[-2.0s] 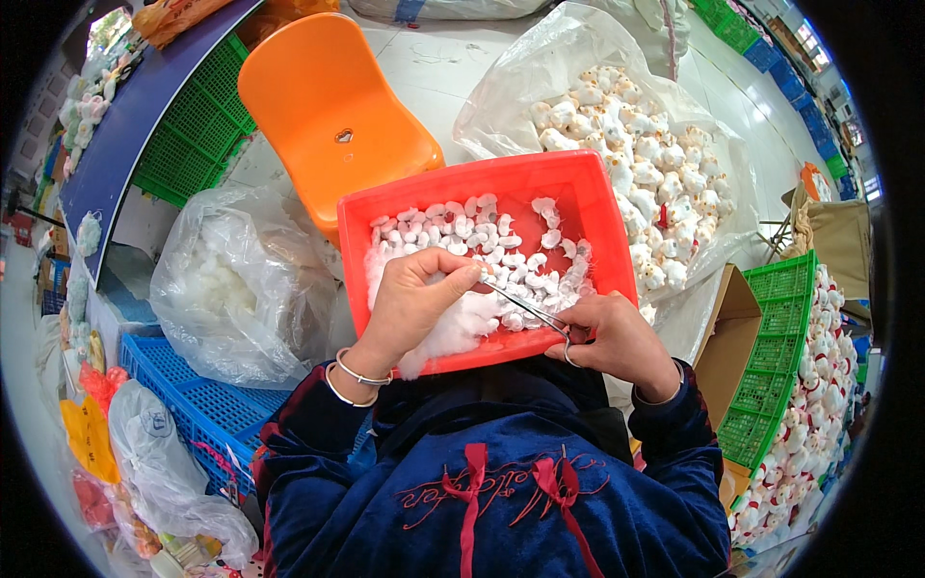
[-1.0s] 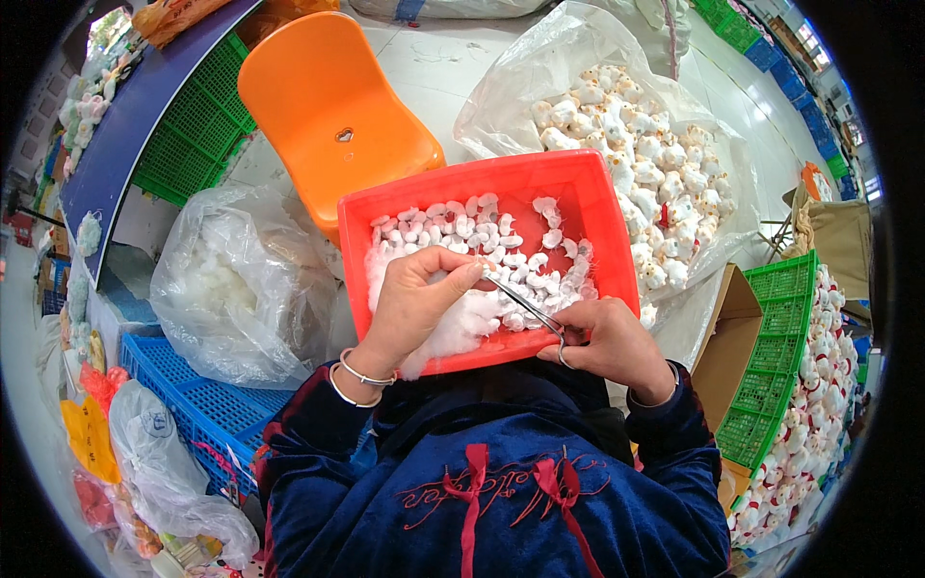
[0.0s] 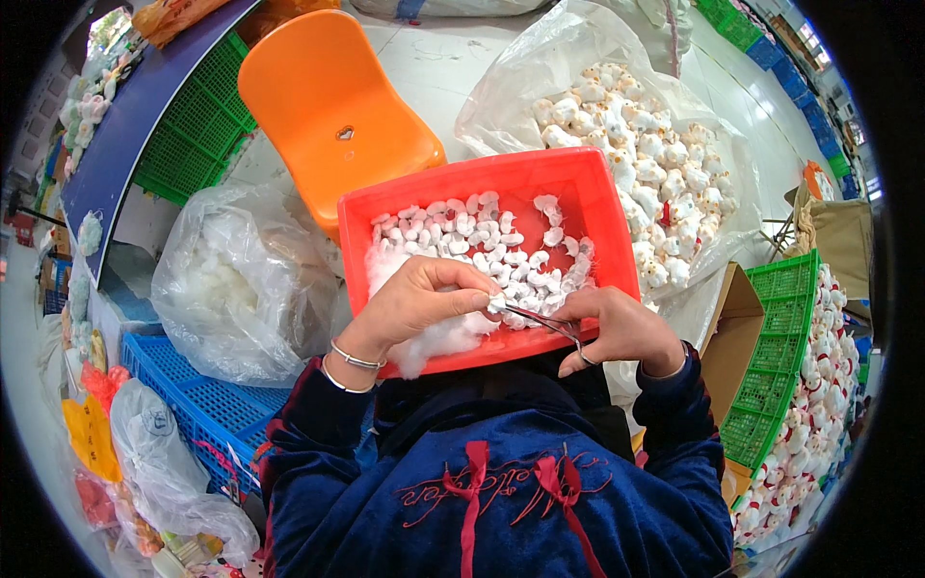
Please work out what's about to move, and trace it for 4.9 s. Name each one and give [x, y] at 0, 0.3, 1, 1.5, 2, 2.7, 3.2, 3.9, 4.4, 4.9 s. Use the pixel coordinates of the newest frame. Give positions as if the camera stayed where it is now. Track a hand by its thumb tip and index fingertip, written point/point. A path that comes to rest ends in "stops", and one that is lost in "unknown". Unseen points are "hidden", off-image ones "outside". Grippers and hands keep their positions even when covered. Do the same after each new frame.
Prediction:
metal forceps: [541, 318] [533, 321] [541, 313] [548, 314] [556, 305] [565, 300] [577, 290] [560, 295] [549, 241] [502, 278]
small white fabric toy piece: [496, 302] [486, 315] [495, 298] [504, 302] [506, 291] [523, 284] [523, 272] [509, 278] [424, 194] [443, 214]
left hand: [480, 302]/[490, 300] [475, 315]/[474, 317] [494, 302]/[496, 299] [490, 309]/[497, 302] [474, 293]/[485, 271] [509, 288]/[514, 273] [483, 273]/[486, 268] [497, 286]/[502, 274] [420, 198]/[427, 206] [439, 223]/[453, 216]
right hand: [562, 377]/[554, 328] [561, 375]/[546, 324] [556, 362]/[575, 335] [565, 357]/[585, 333] [583, 350]/[598, 326] [595, 332]/[608, 316] [614, 327]/[627, 314] [592, 333]/[604, 308] [571, 322]/[576, 276] [528, 322]/[528, 284]

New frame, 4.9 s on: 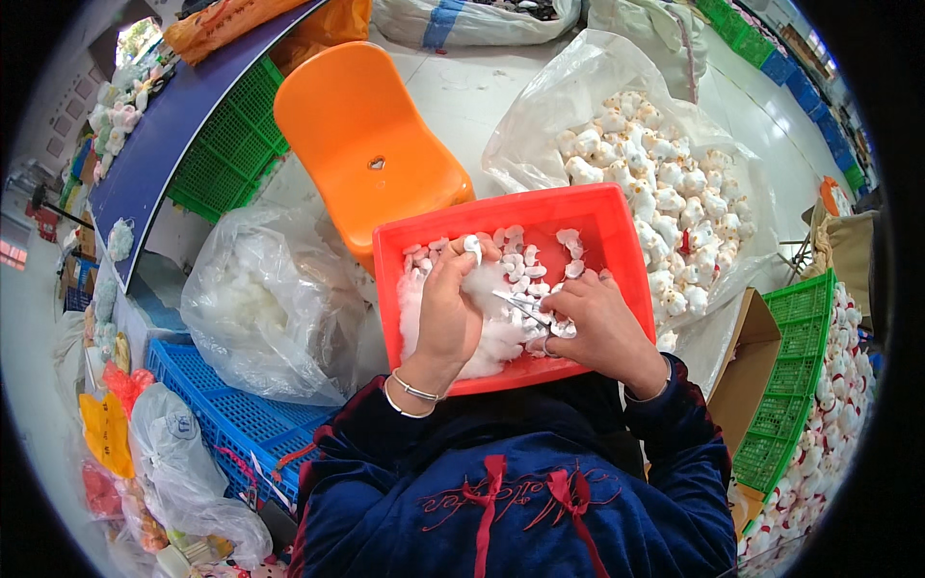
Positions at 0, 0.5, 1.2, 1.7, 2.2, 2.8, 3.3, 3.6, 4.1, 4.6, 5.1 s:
metal forceps: [526, 308] [536, 317] [567, 300] [554, 310] [551, 309] [558, 305] [544, 318] [545, 317] [545, 314] [544, 301] [566, 297]
small white fabric toy piece: [473, 247] [445, 233] [487, 268] [487, 279] [488, 280] [489, 267] [490, 260] [499, 268] [500, 277] [487, 272] [489, 273]
tuft of white stuffing: [484, 286] [477, 306] [528, 285] [509, 292] [508, 292] [519, 281] [508, 287] [510, 280] [508, 292] [505, 289] [524, 282]
left hand: [468, 255]/[482, 249] [443, 240]/[449, 251] [484, 281]/[489, 265] [493, 284]/[499, 276] [491, 287]/[497, 277] [484, 280]/[493, 262] [484, 273]/[485, 259] [496, 279]/[500, 263] [497, 282]/[498, 275] [495, 283]/[502, 259] [480, 275]/[487, 267]
right hand: [549, 349]/[549, 313] [567, 369]/[561, 314] [597, 339]/[595, 308] [584, 346]/[582, 317] [582, 350]/[580, 322] [577, 350]/[574, 321] [552, 363]/[556, 334] [547, 358]/[552, 332] [561, 352]/[564, 320] [563, 347]/[567, 316] [595, 341]/[598, 314]

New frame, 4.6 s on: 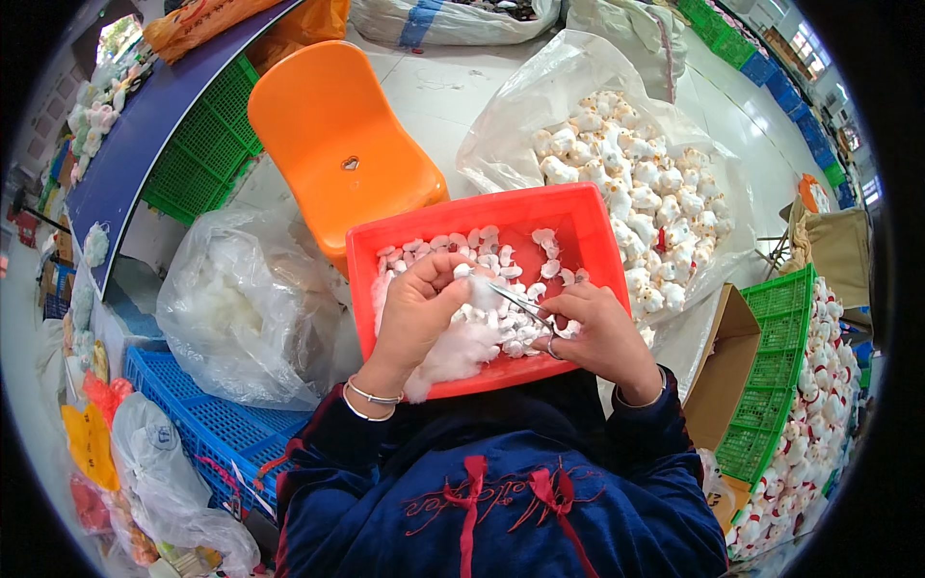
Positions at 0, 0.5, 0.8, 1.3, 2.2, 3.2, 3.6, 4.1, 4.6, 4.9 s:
metal forceps: [520, 302] [543, 297] [528, 304] [542, 328] [543, 315] [555, 287] [541, 306] stops
small white fabric toy piece: [462, 273] [464, 275] [475, 286] [501, 313] [492, 298] [464, 288] [480, 289] [478, 299] [469, 296] [477, 296]
tuft of white stuffing: [481, 290] [500, 283] [500, 295] [520, 320] [509, 302] [488, 293] stops
left hand: [471, 285]/[477, 260] [456, 277]/[462, 269] [472, 289]/[476, 287] [498, 318]/[502, 310] [490, 300]/[496, 294] [477, 297]/[481, 288] [482, 299]/[490, 294] [473, 302]/[482, 294] [469, 297]/[474, 296] [471, 294]/[476, 290]
right hand: [541, 347]/[545, 316] [573, 340]/[576, 314] [565, 342]/[565, 317] [581, 363]/[571, 335] [576, 350]/[566, 318] [579, 349]/[575, 297] [572, 342]/[566, 309] [575, 349]/[571, 322] [579, 340]/[573, 296] [577, 343]/[569, 311]

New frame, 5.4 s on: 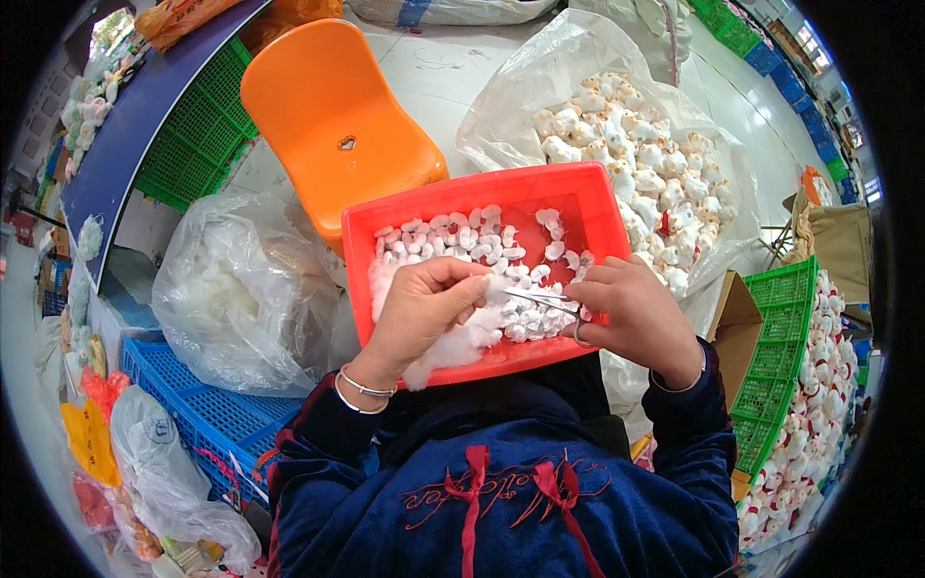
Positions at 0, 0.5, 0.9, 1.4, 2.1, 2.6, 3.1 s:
metal forceps: [541, 298] [524, 291] [532, 298] [532, 298] [493, 325] [548, 297] [518, 274]
small white fabric toy piece: [486, 282] [474, 281] [486, 292] [488, 289] [442, 238] [438, 247] [465, 264]
tuft of white stuffing: [497, 289] [484, 290] [492, 296] [494, 290] [447, 237] [444, 247] hidden
tuft of white stuffing: hidden hidden hidden hidden [453, 311] [514, 281] [474, 267]
left hand: [481, 281]/[488, 276] [470, 276]/[474, 276] [481, 285]/[487, 282] [479, 282]/[484, 279] [420, 233]/[434, 234] [420, 239]/[429, 240] [456, 262]/[462, 259]
right hand: [579, 331]/[571, 300] [579, 320]/[569, 275] [576, 330]/[564, 296] [575, 327]/[562, 294] [513, 361]/[508, 328] [576, 354]/[573, 318] [564, 312]/[556, 271]

